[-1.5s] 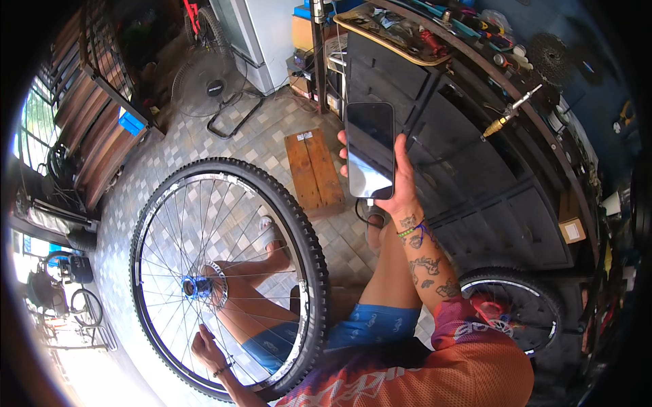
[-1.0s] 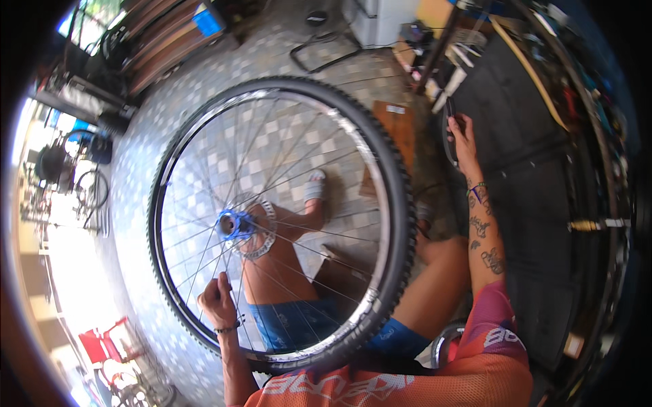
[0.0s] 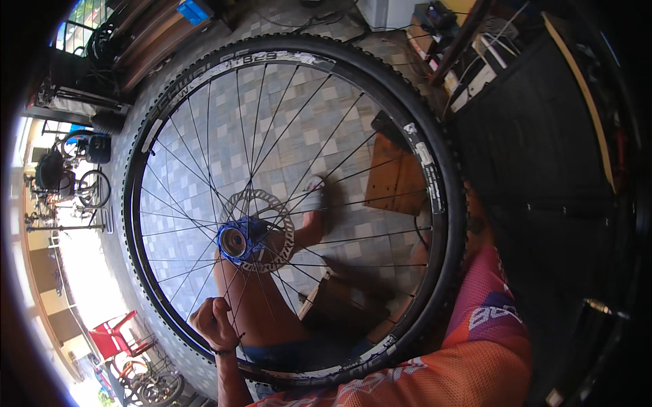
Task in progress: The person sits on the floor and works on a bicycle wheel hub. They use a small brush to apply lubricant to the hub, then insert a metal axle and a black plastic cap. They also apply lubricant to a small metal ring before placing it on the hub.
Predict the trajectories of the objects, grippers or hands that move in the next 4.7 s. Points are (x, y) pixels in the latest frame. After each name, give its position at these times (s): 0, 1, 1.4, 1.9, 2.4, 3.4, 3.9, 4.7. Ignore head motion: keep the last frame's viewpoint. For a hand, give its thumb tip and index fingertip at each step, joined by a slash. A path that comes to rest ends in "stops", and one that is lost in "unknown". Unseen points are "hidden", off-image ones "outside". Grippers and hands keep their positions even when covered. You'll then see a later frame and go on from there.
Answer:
bicycle wheel with blue hub: (277, 222) (357, 261) (350, 249) (346, 252) (360, 256) (323, 275) (355, 238) (378, 203)
black smartphone: (390, 130) (343, 102) stops
left hand: (216, 297)/(224, 310) (293, 280)/(291, 280) (297, 280)/(292, 281) (289, 292)/(283, 298) (195, 233)/(187, 215) (126, 209)/(145, 185) (206, 173)/(214, 183) (249, 146)/(244, 142)
right hand: (418, 105)/(404, 107) (499, 286)/(512, 275) (497, 286)/(510, 276) (499, 299)/(508, 289) (505, 284)/(508, 271) (572, 272)/(546, 244) (503, 258)/(506, 248) unknown

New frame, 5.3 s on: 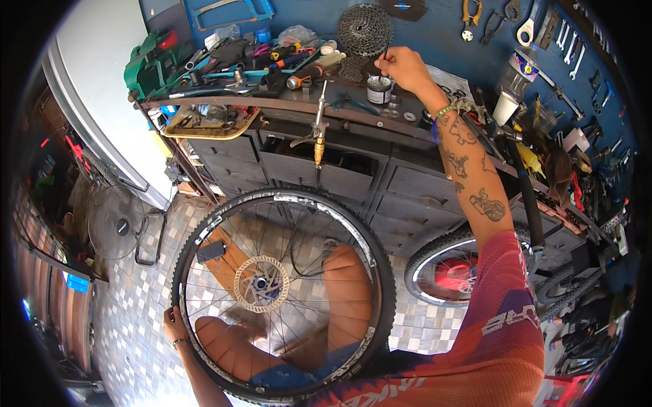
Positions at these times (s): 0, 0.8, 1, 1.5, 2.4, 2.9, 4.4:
bicycle wheel with blue hub: (273, 289) (240, 318) (231, 320) (180, 334) (237, 318) (254, 318) (253, 319)
small thin black brush: (384, 59) (319, 224) (305, 220) (230, 158) (238, 306) (211, 321) (220, 318)
left hand: (174, 306)/(172, 308) (165, 350)/(170, 360) (153, 365)/(156, 374) (96, 396)/(95, 374) (236, 334)/(221, 318) (221, 321)/(220, 317) (226, 321)/(232, 315)
right hand: (374, 62)/(381, 65) (325, 226)/(320, 222) (303, 220)/(300, 221) (244, 156)/(231, 148) (230, 310)/(214, 297) (227, 293)/(226, 270) (229, 294)/(230, 272)

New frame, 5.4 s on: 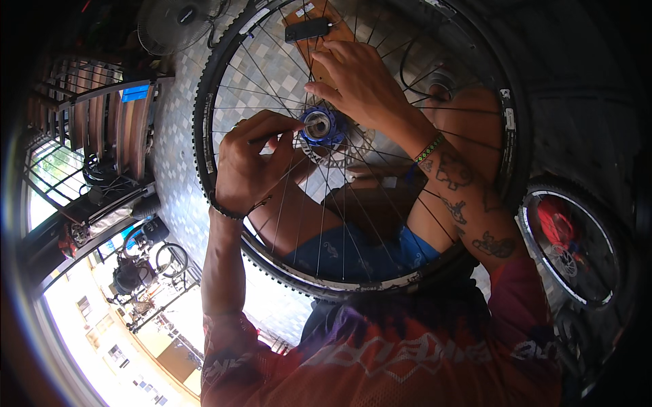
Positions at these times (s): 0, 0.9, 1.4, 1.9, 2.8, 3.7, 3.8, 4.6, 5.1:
small thin black brush: (280, 127) (276, 120) (291, 123) (292, 116) (288, 126) (271, 127) (271, 125) (277, 108) (288, 130)
left hand: (285, 135)/(298, 123) (284, 123)/(289, 116) (303, 128)/(309, 119) (304, 123)/(308, 116) (293, 140)/(310, 127) (281, 132)/(289, 126) (281, 132)/(289, 126) (288, 114)/(293, 109) (296, 133)/(302, 120)

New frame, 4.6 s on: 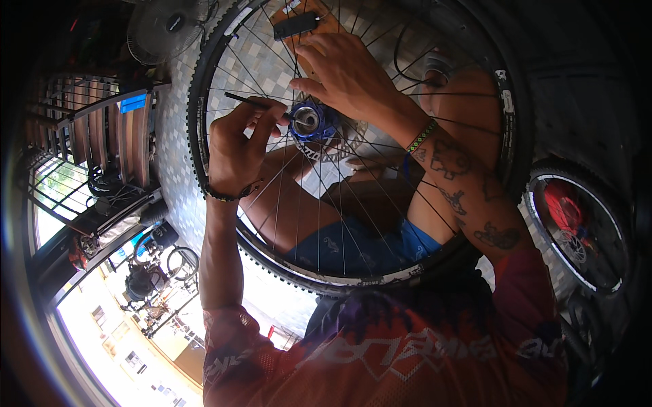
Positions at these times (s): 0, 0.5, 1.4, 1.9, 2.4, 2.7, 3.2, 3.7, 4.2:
small thin black brush: (263, 107) (275, 128) (259, 116) (259, 123) (263, 127) (266, 121) (263, 127) (262, 121) (262, 117)
left hand: (274, 112)/(280, 106) (284, 131)/(288, 117) (271, 120)/(275, 111) (272, 125)/(276, 118) (273, 127)/(278, 120) (274, 124)/(280, 116) (277, 134)/(287, 123) (270, 125)/(278, 112) (275, 123)/(279, 113)

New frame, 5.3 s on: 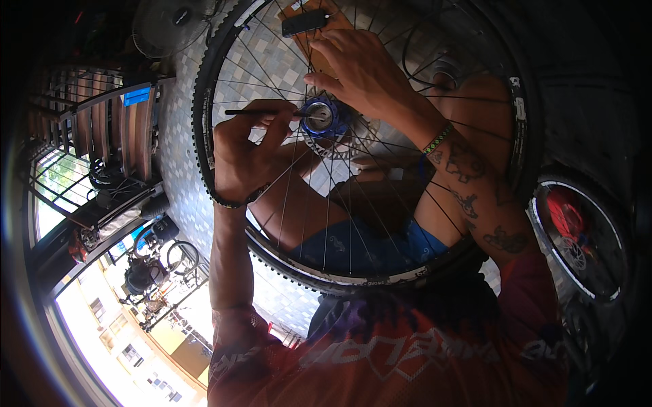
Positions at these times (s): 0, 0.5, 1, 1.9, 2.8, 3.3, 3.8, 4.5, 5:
bicycle wheel with blue hub: (340, 125) (341, 124) (315, 105) (378, 75) (436, 105) (363, 74) stops
small thin black brush: (271, 113) (248, 120) hidden hidden (287, 157) hidden hidden hidden hidden
left hand: (287, 119)/(291, 110) (244, 124)/(246, 110) (191, 183)/(187, 177) (188, 135)/(189, 125) (286, 162)/(286, 163) (210, 183)/(208, 175) unknown
right hand: (307, 78)/(319, 44) (315, 62)/(324, 31) outside/(488, 11) (541, 81)/(551, 69) (602, 150)/(616, 118) (558, 37)/(563, 15) unknown

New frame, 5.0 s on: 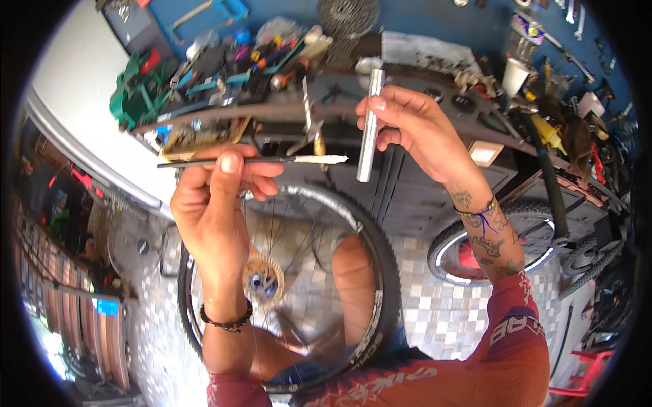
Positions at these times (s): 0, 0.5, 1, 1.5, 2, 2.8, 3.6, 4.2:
small thin black brush: (255, 160) (226, 271) (230, 275) (234, 279) (234, 276) (235, 280) (236, 298) (249, 296)
silver metal axle: (370, 125) (293, 231) (293, 243) (295, 244) (293, 244) (296, 245) (299, 249) (297, 258)
left hand: (225, 150)/(247, 149) (208, 271)/(223, 265) (218, 277)/(228, 268) (226, 280)/(235, 271) (228, 277)/(235, 270) (230, 281)/(235, 271) (228, 300)/(234, 292) (251, 294)/(253, 285)
right hand: (373, 101)/(361, 106) (282, 227)/(288, 217) (284, 238)/(289, 227) (282, 240)/(295, 231) (291, 238)/(282, 225) (297, 235)/(287, 228) (280, 244)/(294, 237) (278, 254)/(304, 246)

